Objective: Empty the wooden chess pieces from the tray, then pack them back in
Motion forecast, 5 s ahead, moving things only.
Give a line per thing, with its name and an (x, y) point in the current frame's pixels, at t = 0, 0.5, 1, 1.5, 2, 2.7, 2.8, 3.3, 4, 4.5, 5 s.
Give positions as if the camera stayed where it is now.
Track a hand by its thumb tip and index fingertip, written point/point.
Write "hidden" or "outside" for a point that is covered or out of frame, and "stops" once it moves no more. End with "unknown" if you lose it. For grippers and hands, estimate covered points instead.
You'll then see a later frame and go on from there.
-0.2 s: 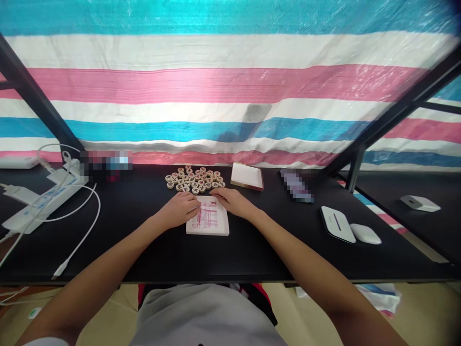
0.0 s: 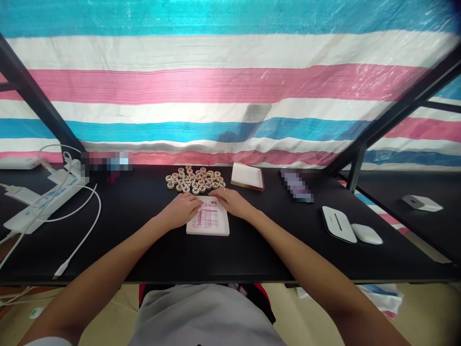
folded red-lined chessboard sheet: (206, 215) (208, 216) (210, 218) (210, 218) (208, 218) (206, 207) (204, 205) (204, 199) (211, 199) (227, 181) (235, 181)
left hand: (200, 207)/(203, 205) (202, 213)/(203, 207) (204, 221)/(201, 207) (201, 216)/(199, 213) (197, 213)/(197, 214) (197, 199)/(197, 201) (196, 198)/(196, 199) (196, 193)/(197, 197) (199, 199)/(203, 196) (197, 208)/(200, 208) (197, 209)/(199, 210)
right hand: (217, 196)/(208, 196) (217, 197)/(209, 198) (217, 198)/(210, 198) (216, 198)/(210, 198) (216, 198)/(210, 199) (217, 191)/(213, 198) (216, 191)/(213, 199) (215, 197)/(214, 198) (222, 192)/(214, 194) (233, 184)/(230, 178) (242, 182)/(240, 181)

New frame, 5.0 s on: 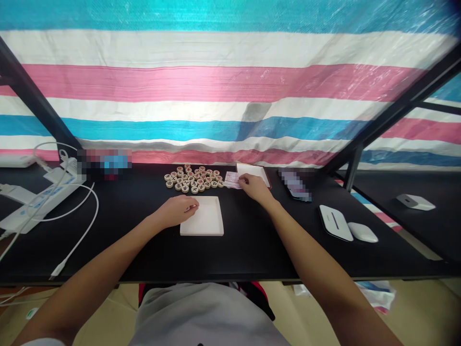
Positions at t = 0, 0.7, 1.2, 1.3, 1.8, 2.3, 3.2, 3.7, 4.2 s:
left hand: (195, 208)/(198, 209) (195, 208)/(197, 210) (194, 206)/(196, 208) (194, 205)/(196, 207) (182, 196)/(179, 207) (184, 199)/(181, 208) stops
right hand: (240, 181)/(239, 180) (236, 183)/(233, 179) (237, 184)/(236, 182) (236, 182)/(234, 180) (215, 199)/(224, 209) (217, 197)/(224, 207) (219, 193)/(224, 204) (236, 186)/(241, 184) (232, 186)/(241, 185)

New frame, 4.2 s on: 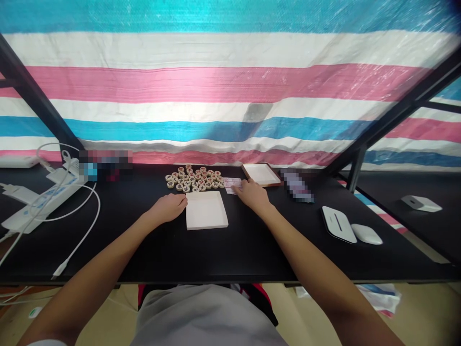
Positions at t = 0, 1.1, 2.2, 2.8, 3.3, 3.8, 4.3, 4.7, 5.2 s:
folded red-lined chessboard sheet: (233, 185) (233, 191) (229, 192) (208, 210) (206, 203) (202, 210) stops
left hand: (185, 200)/(183, 208) (185, 200)/(182, 208) (195, 196)/(196, 195) (201, 202)/(201, 204) (197, 194)/(194, 199) (195, 199)/(194, 202) (194, 201)/(194, 202) (194, 203)/(196, 200) (194, 203)/(195, 205)
right hand: (233, 187)/(242, 186) (235, 188)/(238, 187) (230, 182)/(227, 179) (213, 199)/(213, 200) (220, 194)/(220, 194) stops

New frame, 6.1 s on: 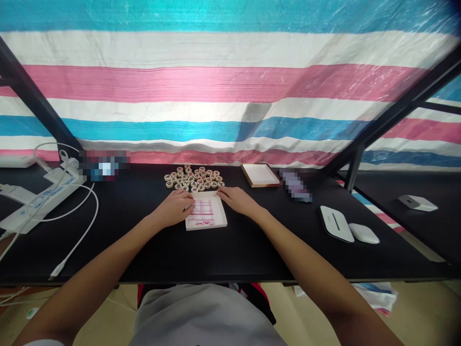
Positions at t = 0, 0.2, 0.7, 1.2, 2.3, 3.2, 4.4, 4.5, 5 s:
round wooden chess piece: (178, 186) (178, 186) (178, 188) (178, 189) (179, 191) (190, 201) stops
left hand: (193, 205)/(196, 207) (193, 206)/(195, 208) (183, 193)/(186, 192) (178, 194)/(179, 193) (178, 195)/(180, 194) (192, 203)/(191, 202) (179, 190)/(178, 189) (176, 190)/(174, 186) (174, 191)/(170, 187)

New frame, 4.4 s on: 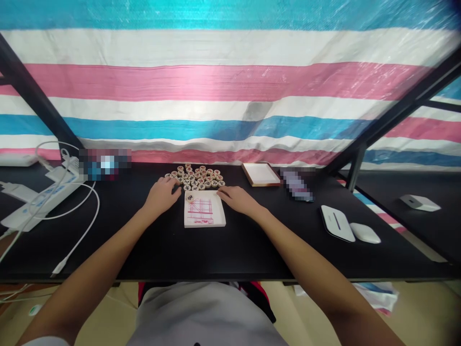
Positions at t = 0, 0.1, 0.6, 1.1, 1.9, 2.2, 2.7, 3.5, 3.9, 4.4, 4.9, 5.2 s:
round wooden chess piece: hidden hidden (171, 188) (173, 189) (199, 203) (203, 206) stops
left hand: (180, 188)/(179, 188) (177, 189)/(175, 185) (175, 189)/(170, 185) (176, 191)/(173, 189) (201, 210)/(204, 200) (205, 212)/(207, 202) (204, 209)/(206, 203) (201, 206)/(201, 204) (202, 208)/(202, 205) (203, 206)/(203, 203) (204, 210)/(201, 206) (203, 210)/(202, 205)
right hand: (218, 193)/(218, 196) (218, 192)/(218, 196) (218, 193)/(218, 196) (218, 193)/(218, 196) (214, 195)/(212, 196) (206, 209)/(208, 210) (208, 207)/(211, 209) (208, 205)/(208, 207) (208, 206)/(208, 206) (208, 207)/(207, 206) stops

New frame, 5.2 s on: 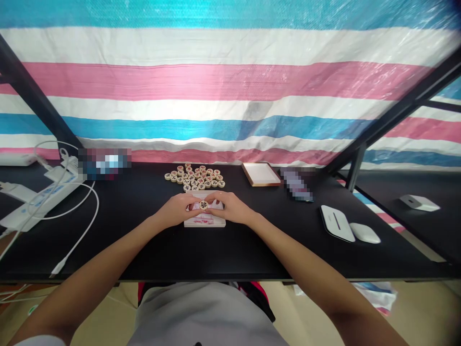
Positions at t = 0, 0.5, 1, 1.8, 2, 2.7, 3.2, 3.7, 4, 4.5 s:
round wooden chess piece: (204, 205) (202, 206) (200, 203) (198, 196) (198, 195) (199, 194) (199, 194) (199, 194) (199, 194) hidden
round wooden chess piece: (187, 187) (187, 187) (187, 187) (187, 187) (187, 187) (185, 188) (184, 188) (181, 190) (186, 194) (198, 203)
left hand: (203, 210)/(201, 205) (200, 210)/(199, 205) (203, 217)/(202, 214) (203, 213)/(200, 202) (202, 208)/(198, 206) (191, 192)/(192, 192) (181, 193)/(188, 186) (180, 195)/(181, 194) (176, 198)/(180, 195) (199, 207)/(204, 202)
right hand: (208, 210)/(205, 204) (207, 208)/(205, 203) (213, 201)/(208, 200) stops

